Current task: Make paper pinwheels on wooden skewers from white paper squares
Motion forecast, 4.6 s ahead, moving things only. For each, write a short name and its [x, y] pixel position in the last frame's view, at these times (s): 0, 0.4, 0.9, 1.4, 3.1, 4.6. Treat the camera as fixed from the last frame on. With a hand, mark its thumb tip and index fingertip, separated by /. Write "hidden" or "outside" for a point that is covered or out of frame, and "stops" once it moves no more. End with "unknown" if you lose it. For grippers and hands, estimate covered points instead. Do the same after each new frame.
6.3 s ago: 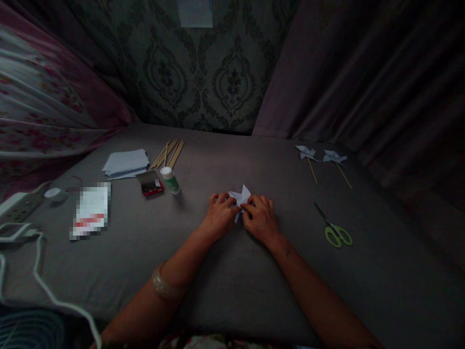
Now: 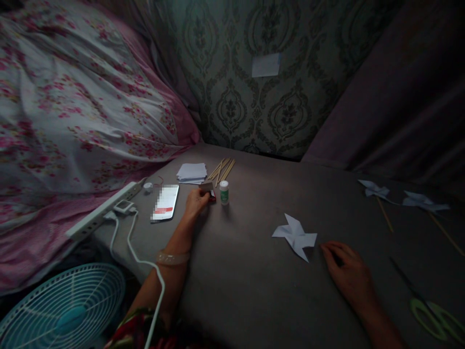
white paper pinwheel: [295, 237] [295, 237] [295, 237] [295, 237] [305, 236] [304, 216]
small metal pin: hidden hidden [226, 193] [286, 244] hidden [307, 224]
right hand: [322, 248]/[320, 248] [325, 248]/[323, 246] [317, 234]/[314, 231] [289, 246]/[284, 246] [315, 244]/[309, 243] [313, 229]/[311, 231]

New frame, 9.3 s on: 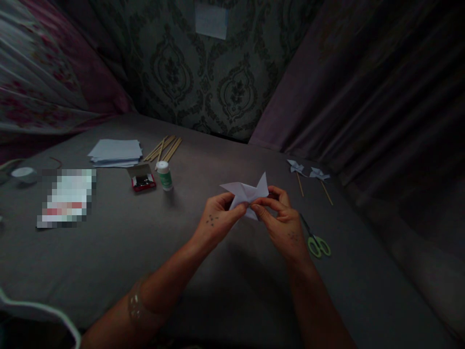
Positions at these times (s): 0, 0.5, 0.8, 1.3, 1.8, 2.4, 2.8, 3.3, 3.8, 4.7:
white paper pinwheel: [246, 196] [246, 196] [247, 197] [247, 197] [247, 200] [246, 206] [245, 208] [244, 208] stops
left hand: [252, 203]/[251, 204] [251, 204]/[250, 204] [251, 205]/[250, 205] [250, 204]/[251, 205] [248, 206]/[249, 205] [248, 209]/[247, 208] [250, 210]/[246, 208] [249, 211]/[244, 207] [248, 211]/[244, 208] [247, 212]/[243, 211]
right hand: [253, 205]/[251, 205] [252, 204]/[250, 205] [252, 203]/[250, 205] [252, 204]/[250, 205] [250, 204]/[264, 187] [248, 208]/[246, 204] [247, 208]/[245, 206] [246, 208]/[244, 207] stops

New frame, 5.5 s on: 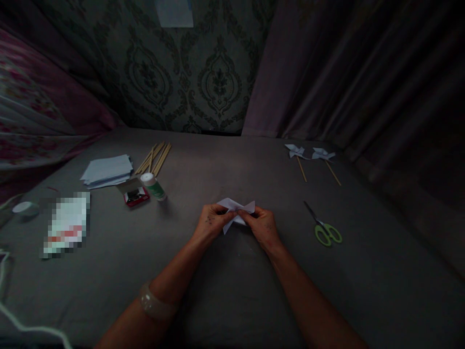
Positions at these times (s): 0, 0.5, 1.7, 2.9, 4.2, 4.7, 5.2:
white paper pinwheel: [237, 211] [238, 207] [243, 215] [248, 208] [249, 202] stops
wooden skewer: [151, 159] [151, 159] [151, 159] [151, 159] [151, 159] [146, 159] [141, 146]
right hand: [238, 210]/[238, 211] [240, 207]/[239, 205] [250, 213]/[244, 209] [244, 210]/[245, 208] [247, 207]/[250, 205] stops

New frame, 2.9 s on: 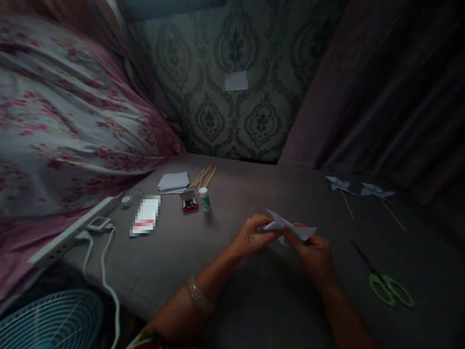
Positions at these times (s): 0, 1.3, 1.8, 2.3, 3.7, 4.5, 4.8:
white paper pinwheel: [286, 228] [285, 225] [285, 225] [283, 224] [299, 186] [296, 196] [299, 198]
wooden skewer: [202, 177] [202, 177] [200, 175] [199, 166] [251, 200] [266, 204] [270, 208]
right hand: [283, 229]/[283, 229] [283, 229]/[286, 229] [284, 228]/[285, 228] [282, 226]/[284, 227] [290, 190]/[295, 191] [287, 192]/[288, 194] [287, 190]/[290, 196]

